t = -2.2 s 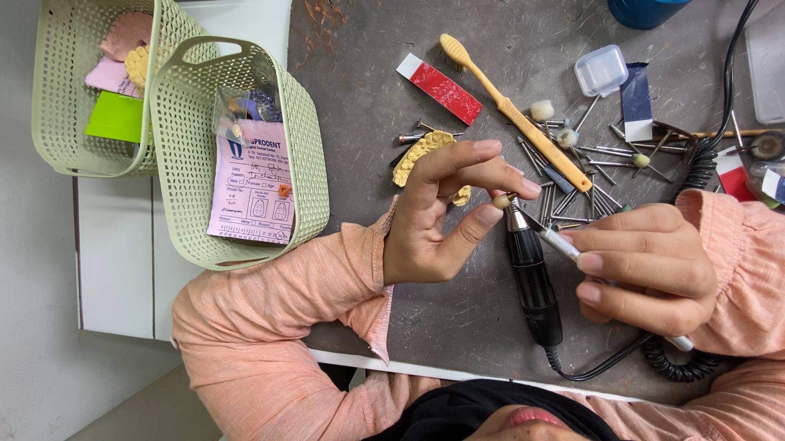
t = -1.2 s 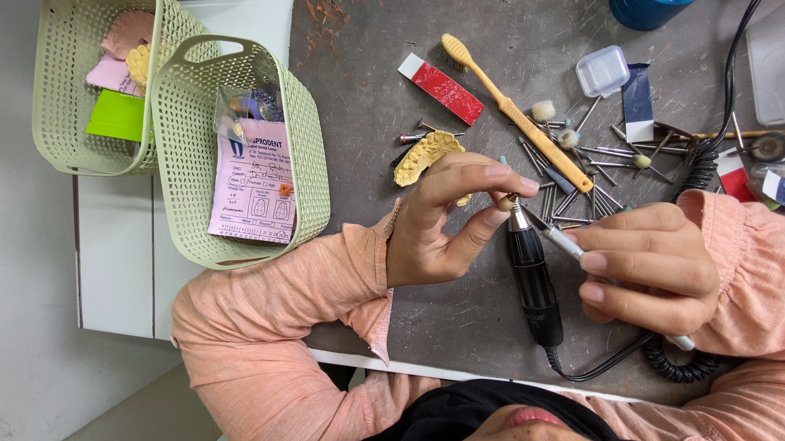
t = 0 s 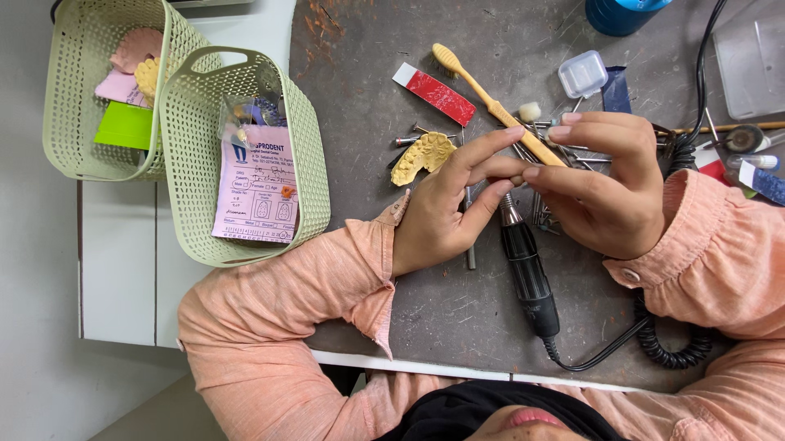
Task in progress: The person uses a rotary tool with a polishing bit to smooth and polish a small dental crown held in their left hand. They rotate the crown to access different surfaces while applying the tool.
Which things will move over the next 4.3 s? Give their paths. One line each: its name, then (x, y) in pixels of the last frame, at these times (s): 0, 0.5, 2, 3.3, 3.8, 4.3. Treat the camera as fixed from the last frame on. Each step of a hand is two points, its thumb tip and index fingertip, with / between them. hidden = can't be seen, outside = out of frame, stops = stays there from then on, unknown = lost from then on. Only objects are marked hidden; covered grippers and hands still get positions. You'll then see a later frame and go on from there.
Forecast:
small tooth-colored dental crown: (497, 156) (501, 160) (487, 159) (505, 186) (509, 188) (502, 193)
black rotary tool with blue polishing bit: (524, 255) (524, 255) (594, 239) (637, 268) (650, 269) (616, 274)
left hand: (505, 188)/(508, 135) (495, 172)/(486, 121) (484, 177)/(465, 125) (501, 204)/(476, 129) (502, 206)/(479, 129) (500, 211)/(486, 138)
right hand: (528, 176)/(531, 169) (530, 180)/(545, 172) (550, 219)/(578, 206) (568, 246)/(595, 207) (579, 246)/(582, 195) (561, 237)/(562, 203)

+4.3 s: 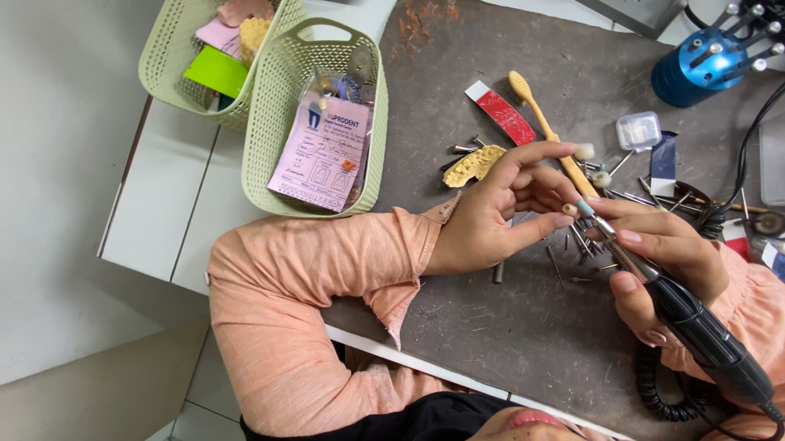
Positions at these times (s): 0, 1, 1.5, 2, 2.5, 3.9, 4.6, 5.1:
black rotary tool with blue polishing bit: (676, 304) (701, 298) (716, 296) (724, 303) (723, 301) (701, 298) stops
right hand: (620, 262)/(632, 229) (624, 262)/(635, 232) (635, 266)/(650, 234) (637, 268)/(652, 238) (634, 266)/(648, 238) (627, 279)/(643, 243) stops

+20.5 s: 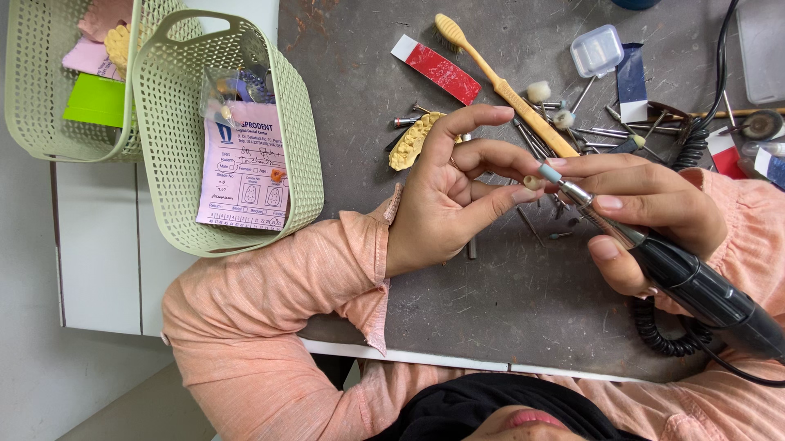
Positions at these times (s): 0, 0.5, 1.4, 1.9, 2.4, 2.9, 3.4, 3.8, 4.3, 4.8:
small tooth-colored dental crown: (531, 183) (529, 180) (527, 184) (534, 186) (529, 177) (526, 175) (528, 173) stops
black rotary tool with blue polishing bit: (666, 265) (658, 271) (664, 269) (682, 247) (681, 249) (681, 254) (683, 260) (655, 271) (672, 256) (653, 268)
left hand: (518, 195)/(502, 122) (517, 193)/(501, 119) (516, 195)/(500, 125) (518, 198)/(501, 126) (508, 181)/(500, 126) (503, 173)/(504, 128) (506, 174)/(508, 130) (518, 181)/(518, 131) (515, 182)/(503, 119) (512, 178)/(498, 116)
right hand: (592, 243)/(606, 205) (587, 248)/(599, 212) (592, 254)/(596, 216) (615, 219)/(627, 181) (615, 226)/(628, 186) (616, 233)/(629, 189) (612, 240)/(629, 195) (583, 251)/(592, 219) (603, 231)/(626, 194) (583, 249)/(600, 215)

